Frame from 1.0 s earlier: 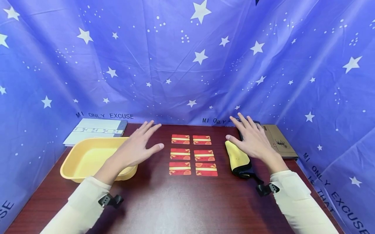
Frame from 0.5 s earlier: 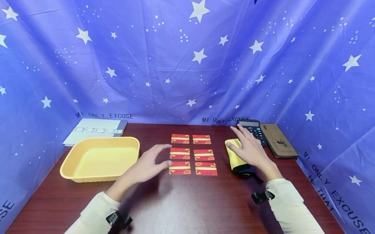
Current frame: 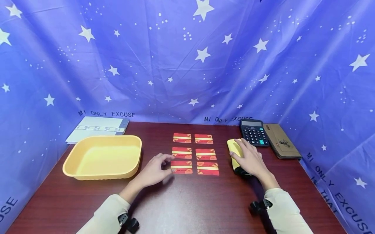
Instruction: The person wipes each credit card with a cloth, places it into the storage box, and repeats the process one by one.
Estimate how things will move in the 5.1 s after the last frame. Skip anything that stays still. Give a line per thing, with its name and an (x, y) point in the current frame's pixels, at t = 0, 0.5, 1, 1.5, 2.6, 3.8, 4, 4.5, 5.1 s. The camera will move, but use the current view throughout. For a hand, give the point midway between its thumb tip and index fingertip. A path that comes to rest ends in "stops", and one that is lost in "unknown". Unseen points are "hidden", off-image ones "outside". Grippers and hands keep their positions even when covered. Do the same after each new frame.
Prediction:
yellow and black cloth: (240, 156) (239, 156) (238, 156) (237, 159) (228, 149) (207, 149) (204, 149) (198, 150) (200, 151)
red credit card with gold stripe: (182, 167) (182, 167) (181, 167) (180, 167) (187, 143) (188, 137) (189, 137) (184, 137) (185, 138)
left hand: (176, 165) (177, 166) (177, 168) (176, 169) (181, 143) (184, 135) (185, 136) (187, 136) (188, 138)
right hand: (236, 146) (235, 147) (234, 148) (235, 149) (225, 140) (203, 141) (200, 142) (193, 143) (196, 143)

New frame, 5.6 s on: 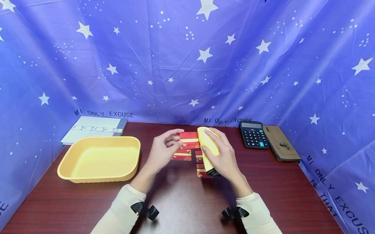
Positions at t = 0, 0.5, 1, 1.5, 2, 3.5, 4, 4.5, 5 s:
yellow and black cloth: (210, 150) (214, 150) (218, 149) (221, 149) (221, 149) (209, 149) (205, 151) (198, 152) (194, 154)
red credit card with gold stripe: (191, 140) (189, 137) (188, 135) (186, 130) (184, 132) (188, 137) (187, 137) (183, 139) (180, 139)
left hand: (185, 137) (181, 137) (180, 136) (178, 133) (177, 134) (179, 135) (182, 135) (184, 136) (185, 136)
right hand: (206, 140) (210, 139) (215, 138) (218, 137) (218, 138) (205, 139) (201, 140) (192, 143) (190, 145)

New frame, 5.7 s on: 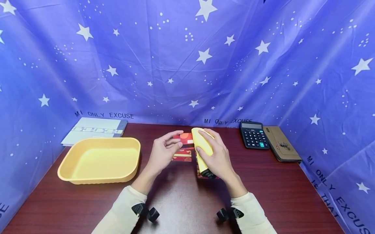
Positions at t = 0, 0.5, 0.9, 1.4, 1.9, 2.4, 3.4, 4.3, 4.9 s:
yellow and black cloth: (204, 151) (214, 151) (218, 152) (221, 152) (220, 153) (221, 154) (221, 155) (225, 153) (231, 151)
red credit card with gold stripe: (187, 141) (190, 142) (171, 139) (151, 142) (126, 145) (116, 151) (116, 159) stops
left hand: (185, 138) (182, 139) (162, 137) (142, 138) (116, 142) (108, 147) (106, 148) (135, 142) (179, 158)
right hand: (200, 140) (210, 139) (214, 140) (217, 141) (217, 142) (217, 143) (217, 143) (222, 141) (227, 140)

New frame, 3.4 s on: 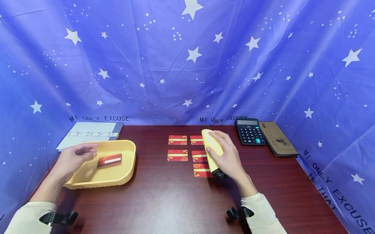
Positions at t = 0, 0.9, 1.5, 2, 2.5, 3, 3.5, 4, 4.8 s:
yellow and black cloth: (215, 153) (219, 151) (225, 149) (228, 148) stops
left hand: (100, 151) (129, 143) (173, 158) (194, 168) (200, 170) (200, 171) (201, 172) (201, 171) (195, 165)
right hand: (211, 141) (216, 140) (221, 138) (225, 137) stops

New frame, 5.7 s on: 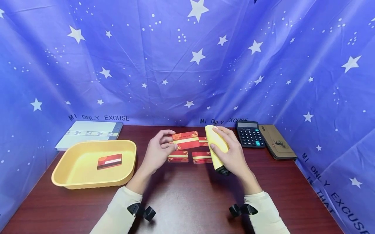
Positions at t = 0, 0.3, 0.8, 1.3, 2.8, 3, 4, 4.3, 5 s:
yellow and black cloth: (218, 150) (213, 151) (205, 153) (201, 152) (192, 154) (195, 154) (207, 149) (209, 149) (211, 148)
red credit card with gold stripe: (186, 140) (184, 140) (184, 140) (183, 139) (177, 140) (179, 140) (180, 136) stops
left hand: (179, 140) (177, 139) (177, 138) (177, 137) (178, 138) (177, 138) (170, 136) stops
right hand: (215, 138) (210, 140) (201, 142) (197, 142) (187, 144) (190, 143) (204, 138) (205, 137) (208, 136)

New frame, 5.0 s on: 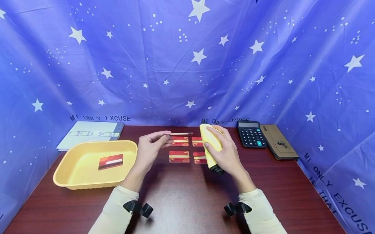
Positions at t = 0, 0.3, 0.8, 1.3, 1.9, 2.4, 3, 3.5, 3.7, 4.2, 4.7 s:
yellow and black cloth: (212, 148) (213, 148) (212, 147) (209, 147) (203, 148) (199, 151) (189, 154) (194, 152) (198, 151) (207, 149) (216, 150)
red credit card with gold stripe: (180, 134) (180, 133) (181, 136) (180, 135) (181, 136) (182, 138) (180, 139) (179, 139) (181, 139) (185, 139) (163, 137)
left hand: (171, 135) (171, 136) (172, 135) (171, 134) (173, 135) (178, 137) (179, 137) (178, 138) (179, 138) (177, 137) (153, 135)
right hand: (209, 136) (209, 137) (208, 136) (204, 135) (198, 136) (193, 140) (183, 144) (189, 141) (193, 140) (203, 137) (213, 138)

